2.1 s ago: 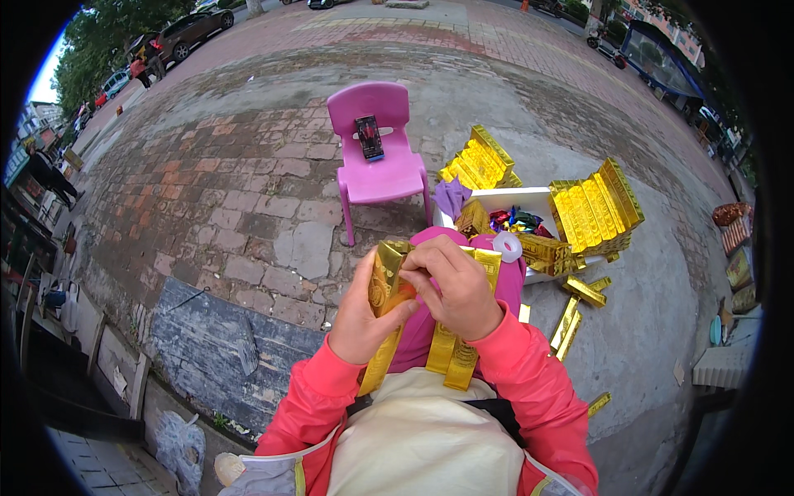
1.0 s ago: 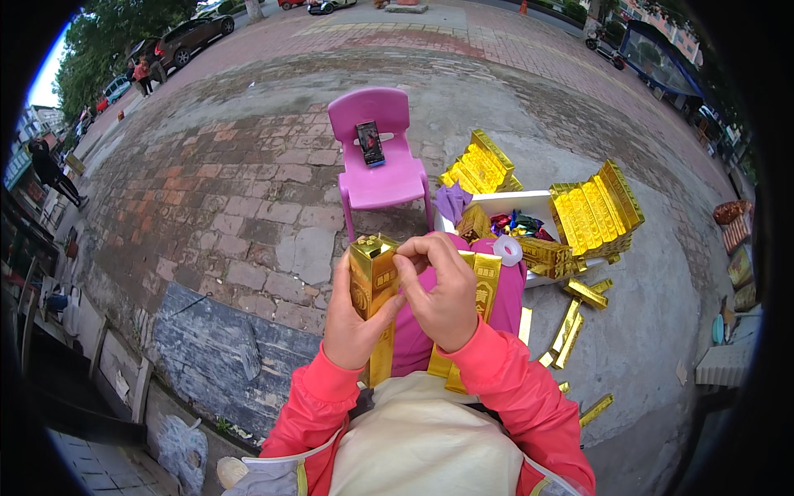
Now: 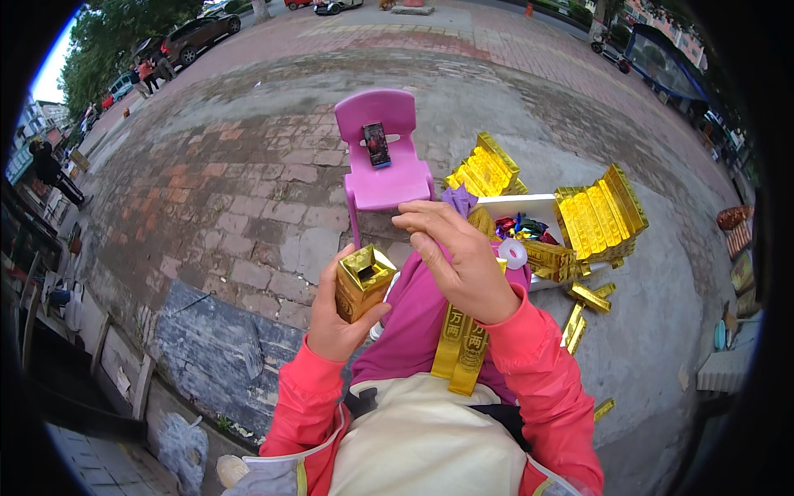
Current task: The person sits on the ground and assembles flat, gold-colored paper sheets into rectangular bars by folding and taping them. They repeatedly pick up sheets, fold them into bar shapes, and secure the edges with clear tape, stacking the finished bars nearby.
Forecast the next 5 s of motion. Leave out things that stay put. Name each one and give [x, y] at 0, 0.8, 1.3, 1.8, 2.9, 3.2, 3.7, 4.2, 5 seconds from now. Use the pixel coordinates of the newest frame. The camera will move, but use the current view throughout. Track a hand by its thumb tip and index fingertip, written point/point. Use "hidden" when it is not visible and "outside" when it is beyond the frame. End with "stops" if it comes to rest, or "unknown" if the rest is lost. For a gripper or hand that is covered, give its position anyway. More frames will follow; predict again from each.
gold paper bar: [362, 289] [358, 266] [356, 263] [348, 263] [323, 250] [322, 252] [428, 311] [445, 324] [446, 322]
gold paper bar: [475, 332] [475, 332] [475, 332] [475, 332] [475, 332] [475, 332] [475, 332] [475, 328] [497, 326]
left hand: [389, 306]/[348, 246] [325, 217]/[341, 221] [332, 216]/[338, 217] [327, 217]/[331, 217] [288, 210]/[286, 209] [285, 211]/[289, 210] [426, 261]/[438, 250] [454, 287]/[455, 277] [459, 292]/[448, 270]
right hand: [415, 239]/[401, 220] [397, 327]/[402, 281] [412, 329]/[407, 308] [406, 327]/[406, 314] [382, 311]/[390, 303] [399, 301]/[405, 286] [539, 269]/[535, 258] [481, 318]/[495, 296] [511, 315]/[505, 301]

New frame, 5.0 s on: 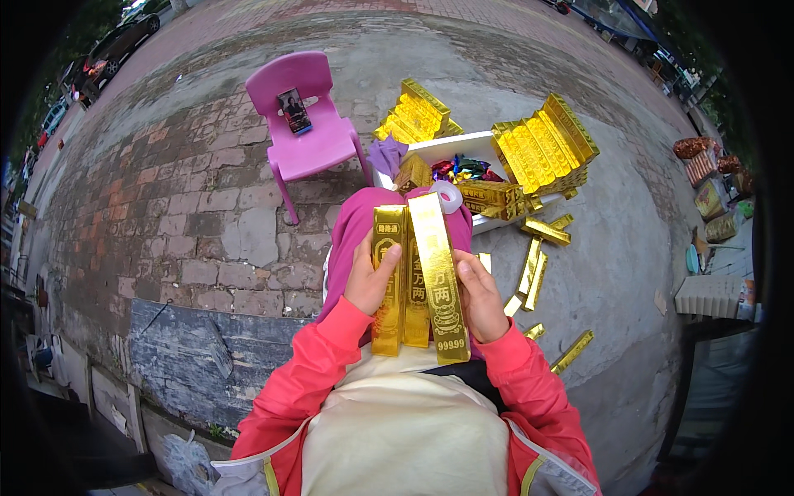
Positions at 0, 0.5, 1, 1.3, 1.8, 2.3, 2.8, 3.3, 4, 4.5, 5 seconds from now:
gold paper bar: [388, 281] [388, 282] [390, 282] [380, 283] [355, 285] [365, 305] [348, 283] [351, 288] [360, 309] [351, 296] [348, 303]
gold paper bar: [439, 279] [424, 284] [419, 282] [412, 283] [385, 281] [406, 297] [382, 281] [381, 288] [400, 300] [388, 290] [388, 296]
pair of gold paper bars: [416, 288] hidden hidden hidden hidden [371, 238] [362, 206] [365, 219] [368, 238] [356, 227] [351, 234]
left hand: [394, 248]/[382, 227] [395, 247]/[384, 228] [411, 252]/[403, 238] [397, 254]/[380, 231] [367, 254]/[350, 233] [395, 331]/[334, 255] [370, 275]/[342, 233] [369, 269]/[349, 237] [384, 336]/[332, 274] [377, 314]/[322, 259] [377, 323]/[321, 270]
right hand: [455, 264]/[447, 250] [431, 278]/[439, 271] [425, 276]/[434, 255] [417, 276]/[424, 252] [388, 274]/[397, 246] [404, 334]/[409, 267] [389, 292]/[393, 249] [386, 288]/[393, 258] [394, 342]/[404, 280] [391, 322]/[394, 274] [389, 328]/[392, 277]

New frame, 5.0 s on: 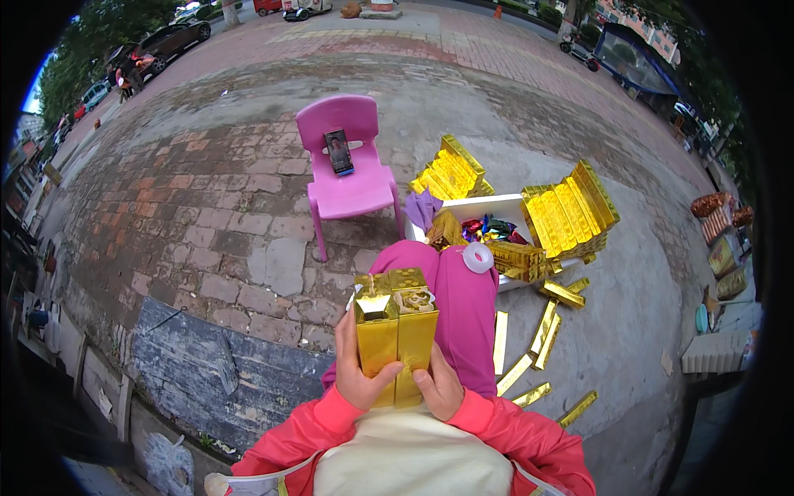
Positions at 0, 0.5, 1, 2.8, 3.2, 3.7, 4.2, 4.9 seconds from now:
gold paper bar: [377, 345] [381, 321] [379, 302] [411, 333] stops
gold paper bar: [416, 342] [412, 321] [409, 302] [440, 336] [440, 336] [441, 336] [443, 335] [461, 334]
pair of gold paper bars: [390, 281] hidden hidden hidden hidden hidden hidden [439, 268]
left hand: [402, 366]/[355, 310] [399, 316]/[364, 274] [393, 271]/[394, 268] [429, 316]/[415, 291] [429, 319]/[413, 290] [431, 319]/[412, 286] [433, 321]/[409, 287] [441, 370]/[395, 300]
right hand: [413, 372]/[421, 326] [415, 337]/[422, 300] [410, 303]/[419, 278] [438, 347]/[455, 311] [440, 343]/[457, 304] [441, 345]/[458, 306] [441, 347]/[452, 315] [445, 373]/[467, 320]

